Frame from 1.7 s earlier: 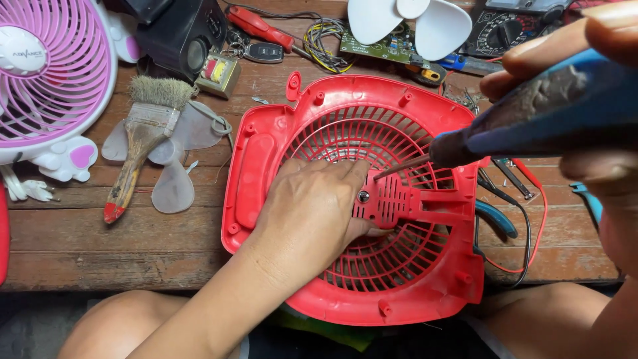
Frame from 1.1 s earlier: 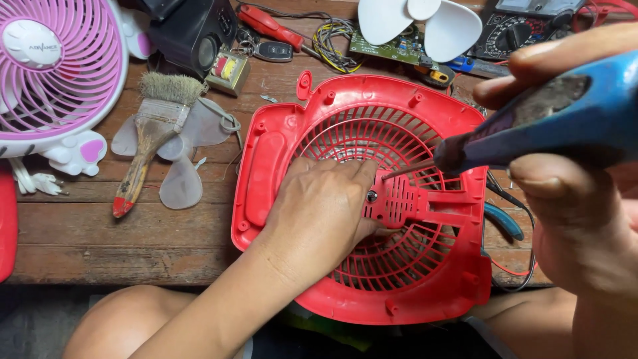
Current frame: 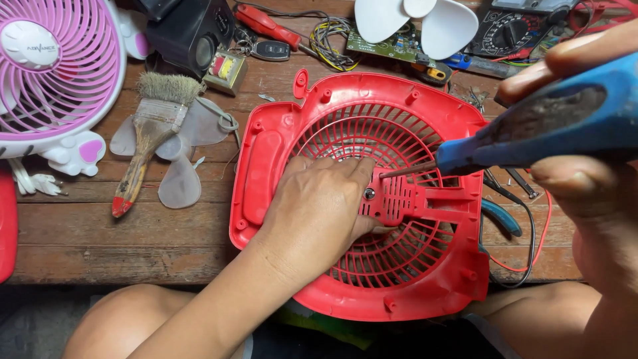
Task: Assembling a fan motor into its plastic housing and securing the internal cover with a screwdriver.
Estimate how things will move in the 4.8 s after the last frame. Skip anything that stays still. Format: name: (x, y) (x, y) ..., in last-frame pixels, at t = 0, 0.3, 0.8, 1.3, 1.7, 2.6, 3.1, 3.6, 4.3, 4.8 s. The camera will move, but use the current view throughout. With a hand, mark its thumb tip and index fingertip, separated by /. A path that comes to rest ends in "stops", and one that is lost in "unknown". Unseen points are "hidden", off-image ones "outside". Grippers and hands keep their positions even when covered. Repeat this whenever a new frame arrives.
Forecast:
red plastic fan housing: (361, 195) (361, 198) (359, 196) (363, 195) (362, 188) (352, 168) stops
blue-handled screwdriver: (518, 135) (522, 133) (532, 148) (546, 171) (534, 162) (515, 151) (512, 162) (508, 149) (506, 160) (500, 144)
left hand: (385, 235)/(359, 186) (385, 232)/(358, 187) (382, 231)/(359, 182) (375, 232)/(367, 158) (368, 225)/(359, 162) (360, 205)/(344, 158) (362, 206)/(347, 154) (361, 205)/(349, 155) (360, 206)/(351, 146) (361, 208)/(353, 142)
right hand: (542, 154)/(572, 73) (539, 202)/(513, 193) unknown

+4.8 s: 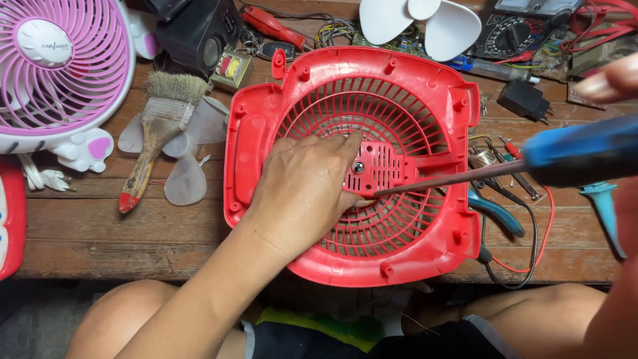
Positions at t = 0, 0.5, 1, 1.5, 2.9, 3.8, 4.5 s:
red plastic fan housing: (353, 166) (354, 169) (354, 171) (352, 168) (361, 172) (351, 165) (326, 161)
blue-handled screwdriver: (498, 140) (492, 126) (486, 111) (512, 98) (525, 120) (524, 159) (476, 175)
left hand: (362, 206)/(355, 140) (349, 201)/(360, 161) (369, 181)/(352, 177) (344, 160)/(360, 175) (352, 152)/(357, 180) (259, 145)/(262, 117) (206, 172)/(195, 121)

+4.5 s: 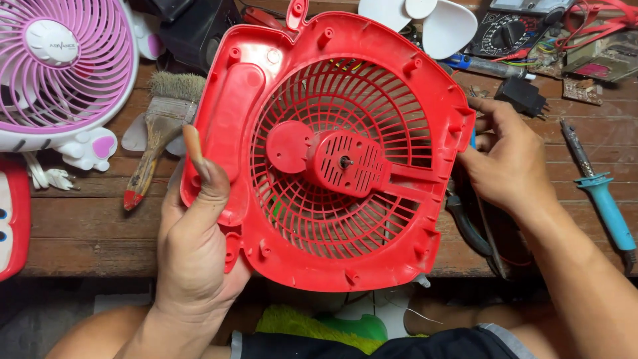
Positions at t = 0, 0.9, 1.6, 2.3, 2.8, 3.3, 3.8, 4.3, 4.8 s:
red plastic fan housing: (331, 155) (374, 156) (384, 155) (388, 159) (393, 161) (385, 163) (386, 162) (383, 161) (381, 161)
left hand: (216, 165)/(204, 117) (348, 167)/(360, 141) (389, 200)/(380, 142) (393, 206)/(386, 146) (394, 216)/(380, 146) (377, 205)/(371, 144) (377, 201)/(378, 149) (375, 202)/(373, 145) (374, 196)/(369, 140)
right hand: (448, 139)/(470, 103) (404, 188)/(400, 174) (410, 186)/(430, 200) (416, 189)/(416, 183) (415, 186)/(427, 201) (424, 185)/(407, 178) (413, 187)/(409, 184) (417, 185)/(409, 184) (411, 191)/(407, 183)

